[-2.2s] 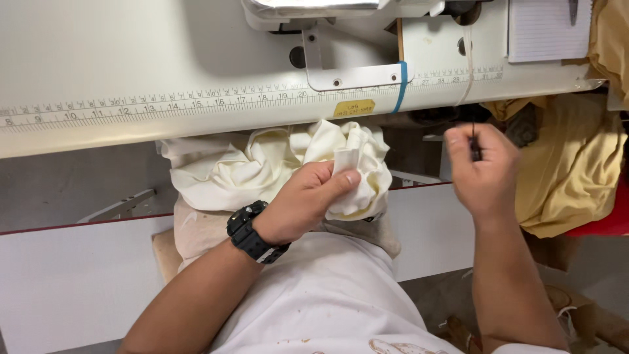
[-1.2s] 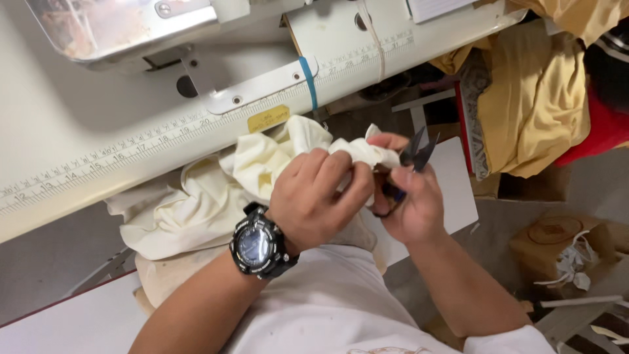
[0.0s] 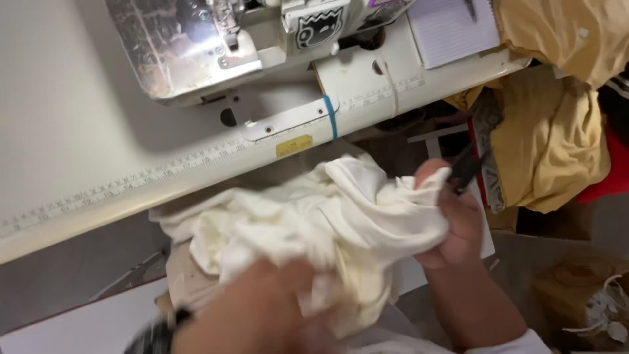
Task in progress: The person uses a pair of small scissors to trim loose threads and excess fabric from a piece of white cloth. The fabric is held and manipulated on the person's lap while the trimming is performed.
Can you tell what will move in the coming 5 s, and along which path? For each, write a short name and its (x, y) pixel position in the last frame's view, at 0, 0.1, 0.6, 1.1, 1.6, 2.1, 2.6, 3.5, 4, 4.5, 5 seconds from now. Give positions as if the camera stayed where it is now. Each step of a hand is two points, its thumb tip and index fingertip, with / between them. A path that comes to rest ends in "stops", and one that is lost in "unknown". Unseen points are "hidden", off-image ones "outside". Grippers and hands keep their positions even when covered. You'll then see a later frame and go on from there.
white cloth garment: (310, 231) (336, 220) (248, 234) (228, 207) (234, 207) (236, 207) (236, 212) (223, 214) (222, 213) (222, 217) (216, 218)
small black scissors (thread snips): (462, 172) (439, 179) (377, 176) (365, 187) (372, 189) (376, 186) (380, 196) (380, 181) (372, 180) (380, 192) (385, 193)
left hand: (364, 251)/(376, 220) (327, 225)/(315, 163) (219, 311)/(194, 300) (316, 218)/(313, 214) (315, 218)/(320, 207) (302, 215)/(304, 215) (323, 213)/(325, 216) (305, 193)/(305, 193) (303, 213)/(297, 217) (314, 209)/(316, 209) (292, 204)/(293, 213)
right hand: (449, 186)/(428, 191) (419, 197)/(401, 198) (357, 183)/(345, 189) (337, 191)/(332, 190) (341, 189)/(340, 188) (351, 185)/(347, 183) (349, 192)/(350, 190) (353, 176)/(351, 177) (350, 191)/(341, 176) (345, 208)/(348, 182) (350, 209)/(354, 183)

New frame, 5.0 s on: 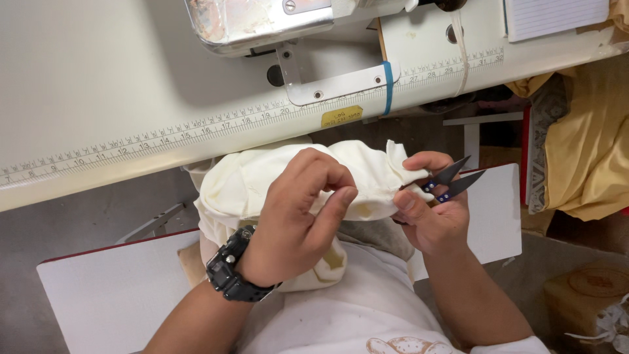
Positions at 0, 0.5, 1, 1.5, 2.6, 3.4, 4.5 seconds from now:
white cloth garment: (258, 189) (320, 221) (335, 208) (316, 209) (302, 213) (293, 178) (290, 183)
small black scissors (thread snips): (444, 185) (449, 196) (457, 207) (461, 211) (467, 222) (452, 214) (405, 208)
left hand: (348, 186)/(346, 196) (324, 170)/(324, 181) (319, 177)/(317, 185) (284, 170)/(282, 170) (144, 93)/(143, 96) (355, 204)/(349, 211) (369, 198)/(356, 200)
right hand: (401, 197)/(408, 169) (411, 210)/(420, 182) (422, 219)/(429, 194) (425, 225)/(434, 200) (434, 234)/(439, 211) (420, 227)/(429, 190) (396, 214)/(404, 204)

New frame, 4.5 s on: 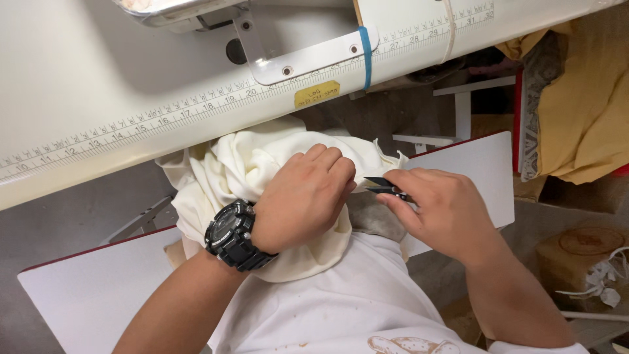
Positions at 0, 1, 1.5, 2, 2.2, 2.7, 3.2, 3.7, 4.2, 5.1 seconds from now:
white cloth garment: (265, 172) (300, 200) (295, 224) (269, 211) (269, 208) (251, 210) (260, 211) (256, 209) (240, 196) (273, 196)
small black scissors (thread snips): (391, 190) (424, 146) (329, 136) (327, 135) (330, 135) (342, 155) (347, 149) (364, 149) (409, 177) (446, 155)
left hand: (352, 183)/(337, 186) (297, 137)/(298, 153) (297, 178)/(284, 143) (251, 171)/(243, 171) (244, 189)/(235, 186) (235, 231)/(244, 208) (240, 203)/(244, 209) (257, 204)/(277, 200) (332, 259)/(309, 251) (335, 235)/(317, 249)
right hand: (381, 196)/(390, 186) (375, 153)/(390, 124) (293, 149)/(282, 123) (292, 161)/(294, 155) (302, 161)/(298, 157) (312, 177)/(311, 178) (319, 162)/(332, 183) (336, 168)/(306, 167) (361, 197)/(364, 157) (439, 162)/(415, 192)

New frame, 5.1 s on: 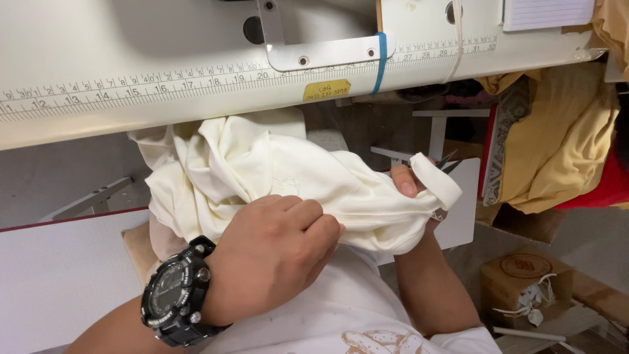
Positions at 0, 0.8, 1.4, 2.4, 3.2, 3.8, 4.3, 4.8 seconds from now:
small black scissors (thread snips): (442, 165) (439, 167) (435, 196) (376, 202) (381, 199) (390, 187) (423, 155) (378, 75)
left hand: (331, 231)/(312, 243) (278, 240)/(262, 264) (268, 226)/(224, 238) (379, 286)/(346, 286) (398, 245)/(356, 253) (406, 212)/(373, 225) (382, 38)/(397, 24) (311, 113)/(339, 72)
right hand: (434, 172)/(409, 198) (437, 191)/(419, 195) (399, 223)/(419, 211) (368, 211)/(374, 197) (369, 206)/(372, 195) (377, 189)/(377, 184) (409, 157)/(412, 146) (355, 64)/(346, 50)

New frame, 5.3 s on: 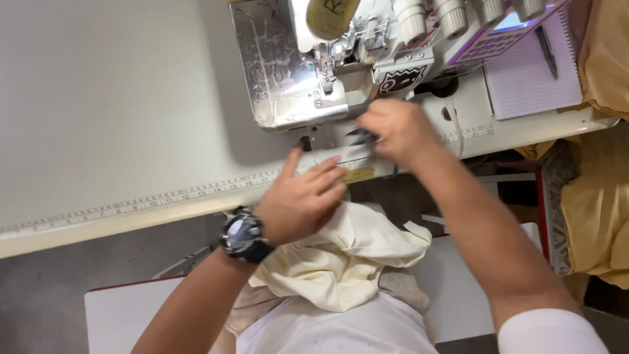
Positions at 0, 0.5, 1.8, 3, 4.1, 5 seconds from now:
white cloth garment: (334, 251) (342, 248) (346, 255) (325, 262) (319, 259) (323, 245)
small black scissors (thread snips): (364, 137) (455, 170) (442, 236) (392, 183) (388, 223) hidden
left hand: (339, 201)/(346, 188) (367, 241)/(364, 224) (367, 237)/(367, 240) (333, 247)/(333, 234) (286, 238)/(290, 223) (388, 289)/(398, 276)
right hand: (363, 130)/(365, 132) (438, 162)/(441, 162) (406, 251)/(413, 211) (359, 216)/(368, 185) (364, 223)/(365, 244) (381, 231)/(377, 228)

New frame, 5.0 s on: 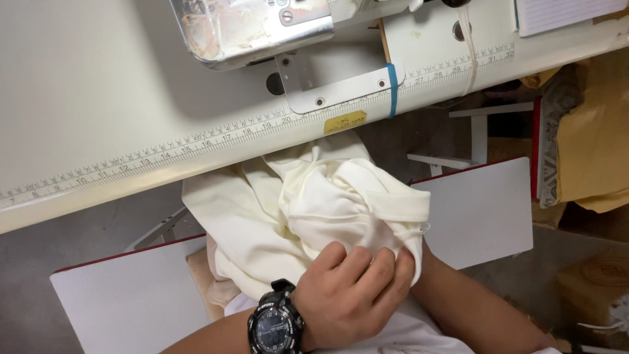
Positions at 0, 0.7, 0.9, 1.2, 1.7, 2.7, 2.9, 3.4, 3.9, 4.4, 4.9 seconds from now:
white cloth garment: (310, 211) (310, 205) (313, 231) (312, 235) (303, 237) (301, 239) stops
small black scissors (thread snips): hidden hidden (406, 194) (401, 200) (360, 210) (358, 222) (357, 225) (353, 227) (352, 227) (345, 226) (346, 226)
left hand: (395, 272)/(405, 252) (353, 262)/(344, 264) (311, 228)/(328, 201) (286, 218)/(310, 194) (253, 216)/(274, 187) (257, 219)/(277, 193) (258, 219)/(277, 195) (256, 221)/(278, 195) (263, 213)/(289, 194) (270, 209)/(295, 191) (277, 209)/(301, 194)
right hand: (378, 192)/(373, 188) (370, 198)/(371, 186) (368, 200)/(369, 188) (371, 209)/(373, 174) (366, 220)/(362, 192) (358, 226)/(360, 204) (358, 230)/(360, 208) (356, 231)/(358, 209) (352, 232)/(352, 209) (353, 227)/(349, 215) (355, 229)/(351, 220)

